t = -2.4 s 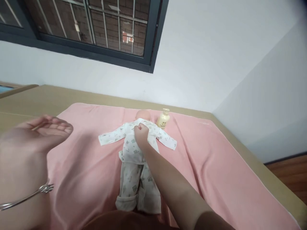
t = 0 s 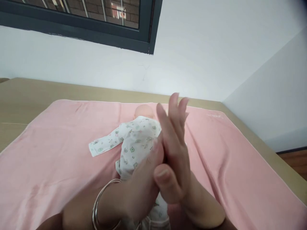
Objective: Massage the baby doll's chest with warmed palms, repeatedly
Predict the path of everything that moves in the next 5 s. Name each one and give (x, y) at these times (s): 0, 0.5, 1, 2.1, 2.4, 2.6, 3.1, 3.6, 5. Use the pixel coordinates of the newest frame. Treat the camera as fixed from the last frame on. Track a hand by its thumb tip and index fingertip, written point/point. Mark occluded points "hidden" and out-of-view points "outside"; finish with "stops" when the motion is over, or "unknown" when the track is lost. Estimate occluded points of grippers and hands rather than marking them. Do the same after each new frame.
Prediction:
baby doll in white patterned pajamas: (137, 157) (137, 157) (137, 157) (145, 163) (144, 166) stops
right hand: (159, 166)/(173, 99) (110, 188)/(98, 154) (96, 213)/(119, 136) (144, 127)/(149, 119) (141, 136)/(138, 125) (144, 127)/(153, 119) (147, 126)/(152, 122) (146, 127)/(151, 122) (146, 127)/(148, 125)

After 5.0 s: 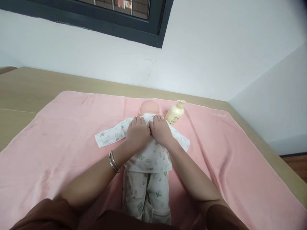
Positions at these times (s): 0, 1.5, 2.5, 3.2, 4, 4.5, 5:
left hand: (147, 125)/(142, 118) (147, 123)/(145, 118) (147, 123)/(143, 122) (130, 107)/(133, 105) (132, 105)/(116, 90) (168, 80)/(170, 84) (165, 86)/(169, 94)
right hand: (151, 122)/(152, 120) (151, 122)/(154, 118) (151, 122)/(156, 115) (144, 126)/(145, 117) (139, 131)/(139, 122) (177, 105)/(186, 92) (174, 105)/(175, 98)

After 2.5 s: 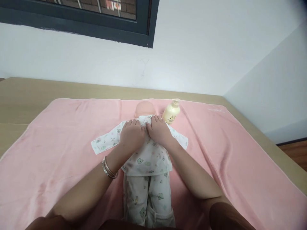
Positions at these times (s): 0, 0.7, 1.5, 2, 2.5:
left hand: (144, 125)/(140, 124) (124, 110)/(127, 108) (126, 108)/(109, 95) (161, 80)/(164, 84) (159, 86)/(164, 94)
right hand: (148, 123)/(153, 116) (141, 129)/(142, 119) (136, 134)/(135, 124) (172, 104)/(181, 91) (169, 105)/(170, 97)

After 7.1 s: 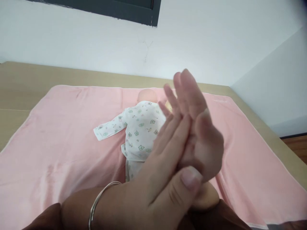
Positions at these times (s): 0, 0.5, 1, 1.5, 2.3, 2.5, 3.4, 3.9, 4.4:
baby doll in white patterned pajamas: (141, 142) (141, 142) (141, 142) (144, 150) (144, 150) (144, 151) (148, 149) stops

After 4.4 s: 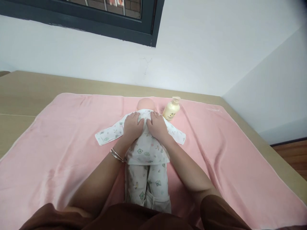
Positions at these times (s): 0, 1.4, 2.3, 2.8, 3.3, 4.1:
right hand: (149, 119)/(151, 112) (150, 121)/(154, 114) (146, 128)/(148, 117) (150, 120)/(152, 113) stops

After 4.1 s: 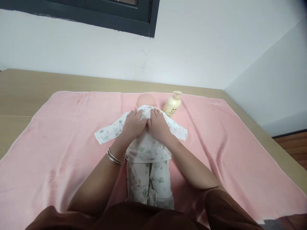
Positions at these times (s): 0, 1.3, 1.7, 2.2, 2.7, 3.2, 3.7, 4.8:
right hand: (149, 119)/(151, 110) (146, 120)/(148, 111) (150, 119)/(150, 111) (149, 119)/(151, 112) (149, 117)/(150, 112) (148, 117)/(150, 111) (149, 117)/(150, 110) (150, 118)/(148, 116)

